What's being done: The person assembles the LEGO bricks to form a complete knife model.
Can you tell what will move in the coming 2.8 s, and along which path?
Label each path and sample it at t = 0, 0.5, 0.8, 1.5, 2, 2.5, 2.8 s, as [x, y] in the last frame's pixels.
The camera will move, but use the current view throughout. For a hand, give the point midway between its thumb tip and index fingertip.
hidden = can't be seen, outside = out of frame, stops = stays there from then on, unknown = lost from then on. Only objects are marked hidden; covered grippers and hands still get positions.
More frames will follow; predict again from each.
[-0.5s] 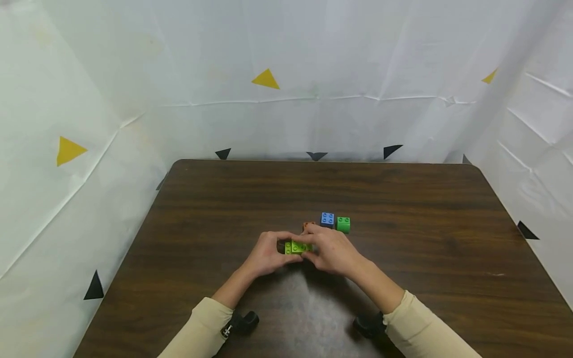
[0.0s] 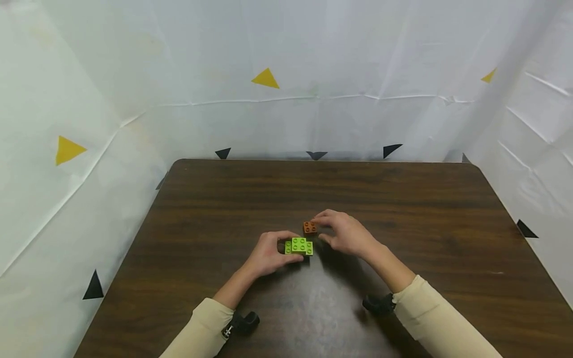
orange square brick: [309, 228] [311, 233] [312, 232] [304, 223] [300, 240] stops
right hand: [316, 228] [311, 233] [313, 234] [307, 225] [304, 242] stops

